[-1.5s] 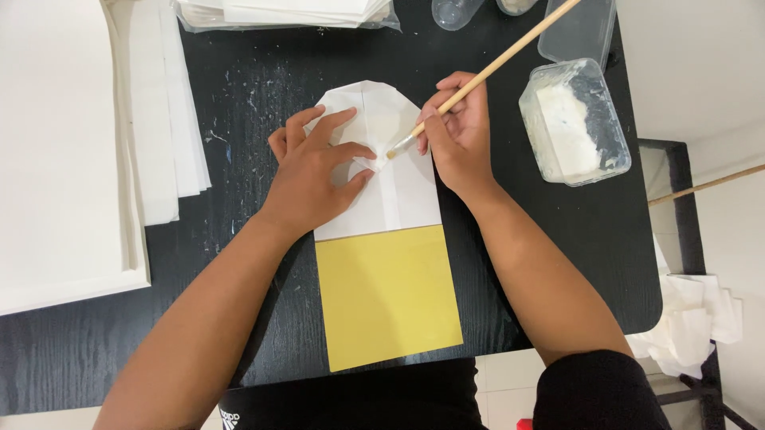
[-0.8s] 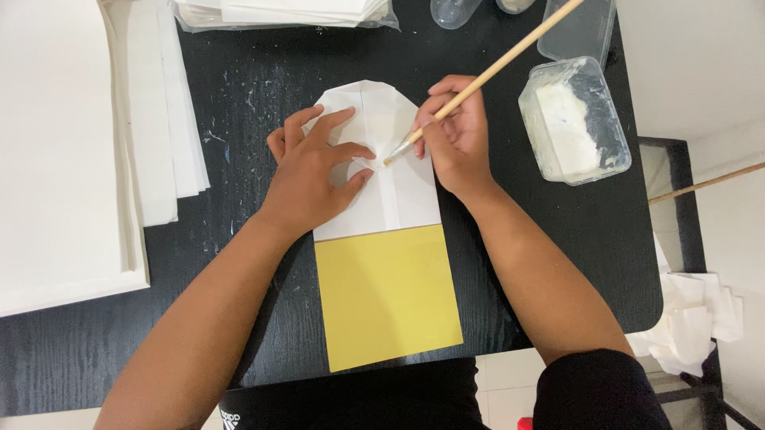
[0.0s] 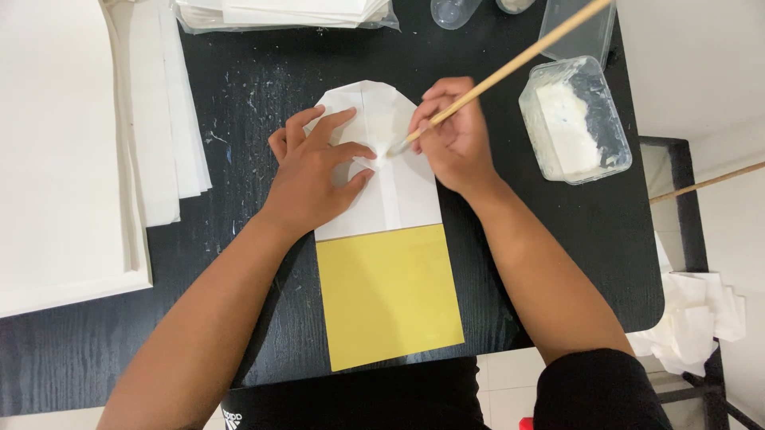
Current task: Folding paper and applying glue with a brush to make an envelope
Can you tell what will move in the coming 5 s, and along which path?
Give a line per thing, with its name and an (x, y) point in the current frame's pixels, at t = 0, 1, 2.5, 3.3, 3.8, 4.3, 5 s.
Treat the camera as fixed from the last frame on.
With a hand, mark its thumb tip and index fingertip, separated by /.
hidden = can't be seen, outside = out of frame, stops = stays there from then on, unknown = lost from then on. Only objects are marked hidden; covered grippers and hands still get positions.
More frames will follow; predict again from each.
wooden glue brush: (497, 76) (616, 77) (602, 125) (585, 127) stops
left hand: (369, 174)/(373, 162) (370, 174)/(374, 163) (375, 175)/(379, 162) (355, 165)/(363, 142) (359, 147)/(359, 121) (359, 137)/(358, 113) (351, 163)/(353, 148)
right hand: (417, 119)/(432, 100) (503, 78)/(499, 72) (616, 95)/(626, 64) (395, 162)/(381, 132) (388, 143)/(378, 115) (393, 145)/(383, 116) (399, 147)/(394, 144)

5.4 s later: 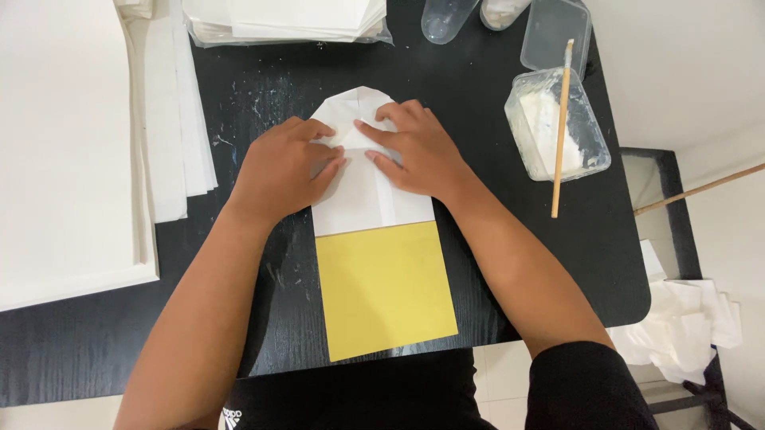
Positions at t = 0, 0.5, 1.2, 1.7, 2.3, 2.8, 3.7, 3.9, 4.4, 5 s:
left hand: (337, 159)/(337, 156) (365, 159)/(360, 125) (355, 156)/(347, 146) (338, 143)/(333, 130) (342, 146)/(351, 126) (345, 145)/(337, 149) (341, 142)/(340, 129) (343, 145)/(362, 127) (356, 155)/(356, 135) (349, 151)/(349, 138)
right hand: (371, 153)/(357, 129) (383, 147)/(372, 133) (381, 151)/(373, 141) (379, 151)/(374, 146) (390, 140)/(391, 139) (373, 151)/(360, 123) (378, 136)/(385, 109) (384, 126)/(378, 118) (374, 142)/(368, 140) (372, 148)/(367, 129)

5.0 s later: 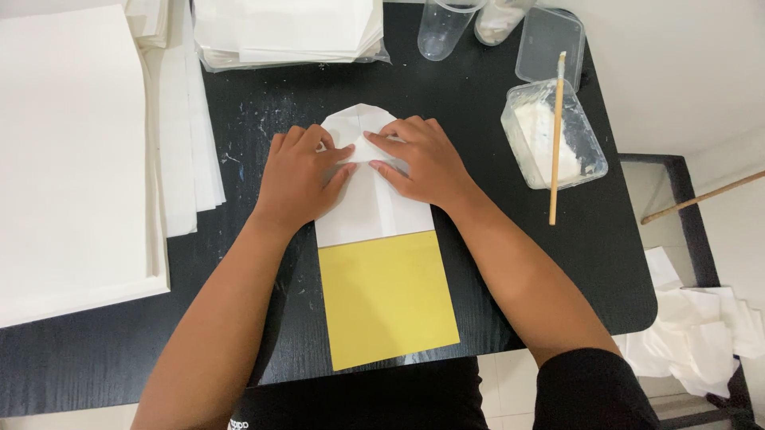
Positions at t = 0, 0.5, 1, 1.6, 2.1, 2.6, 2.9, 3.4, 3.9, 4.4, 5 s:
wooden glue brush: (557, 139) (557, 139) (557, 139) (557, 139) (567, 129) (646, 110) (647, 111) (656, 112) (693, 120) (647, 117) (421, 85)
left hand: (350, 165)/(349, 153) (346, 160)/(338, 164) (342, 164)/(330, 170) (356, 170)/(350, 152) (459, 192)/(462, 155) (450, 190)/(449, 156) (448, 189)/(447, 156) (447, 188)/(446, 156) (449, 189)/(448, 156) (428, 193)/(428, 150) (342, 146)/(333, 103)
right hand: (371, 162)/(366, 144) (380, 157)/(379, 156) (400, 145)/(401, 141) (584, 130)/(577, 108) (576, 124)/(558, 125) (620, 120)/(603, 126) (628, 117)/(613, 121) (642, 117)/(627, 128) (714, 113)/(683, 111) (570, 113)/(591, 114) (400, 90)/(401, 80)

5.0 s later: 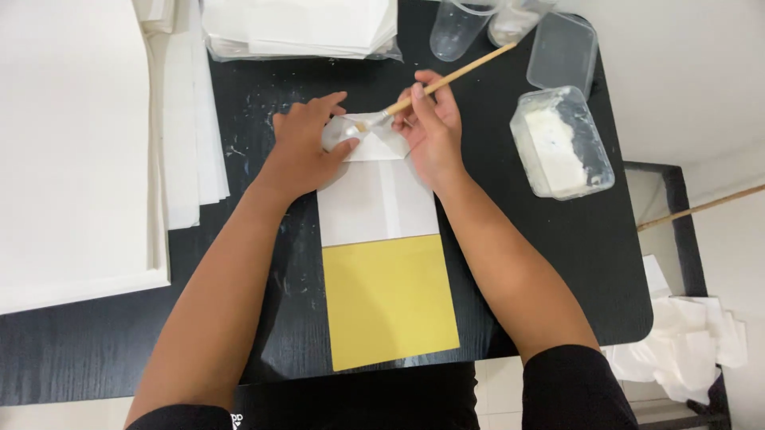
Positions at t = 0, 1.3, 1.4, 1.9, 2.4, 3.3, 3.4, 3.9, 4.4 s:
wooden glue brush: (438, 85) (476, 85) (476, 84) (466, 87) (441, 94) (434, 100) (451, 94) stops
left hand: (352, 142)/(345, 98) (402, 188)/(374, 136) (404, 191)/(375, 139) stops
right hand: (415, 89)/(416, 79) (460, 80)/(453, 80) (456, 80)/(449, 82) (381, 109)/(398, 101) (356, 127)/(368, 115) (357, 125)/(364, 115) (370, 114)/(378, 106) stops

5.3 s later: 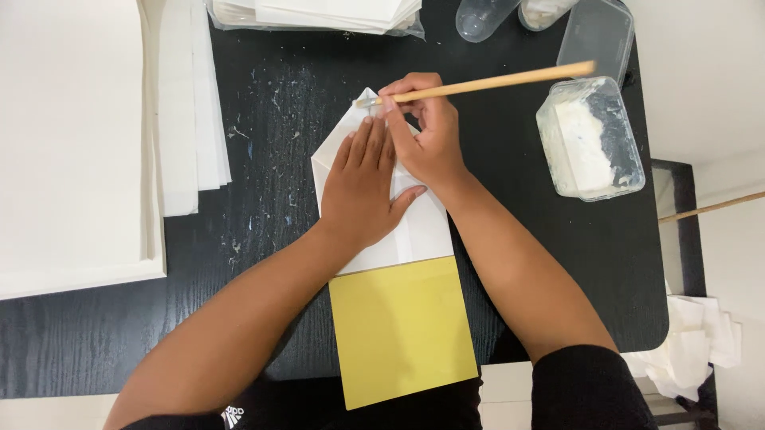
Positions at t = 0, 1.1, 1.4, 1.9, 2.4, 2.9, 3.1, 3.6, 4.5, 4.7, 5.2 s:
wooden glue brush: (475, 85) (487, 83) (470, 92) (525, 72) (501, 51) (493, 58) (480, 57) (480, 59) (488, 60) (474, 62) (481, 81)
right hand: (387, 100)/(391, 93) (397, 95)/(406, 92) (392, 97)/(391, 95) (424, 78)/(440, 75) (425, 69)/(441, 67) (431, 75)/(445, 74) (419, 74)/(431, 73) (418, 82)/(429, 77) (395, 89)/(410, 84) (387, 94)/(400, 87) (403, 84)/(410, 80)

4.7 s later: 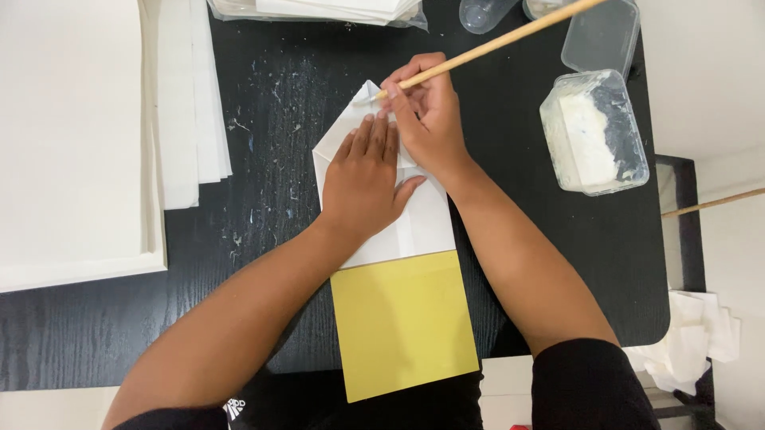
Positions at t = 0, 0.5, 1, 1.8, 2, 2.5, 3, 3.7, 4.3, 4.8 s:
wooden glue brush: (478, 51) (486, 71) (493, 79) (510, 83) (506, 85) (504, 87) (520, 78) (497, 83) (523, 83) (499, 83)
right hand: (389, 84)/(402, 78) (406, 75)/(413, 70) (406, 83)/(411, 77) (422, 78)/(431, 49) (416, 81)/(425, 53) (412, 85)/(422, 66) (421, 90)/(430, 72) (412, 80)/(420, 62) (422, 75)/(437, 63) (414, 72)/(418, 66)

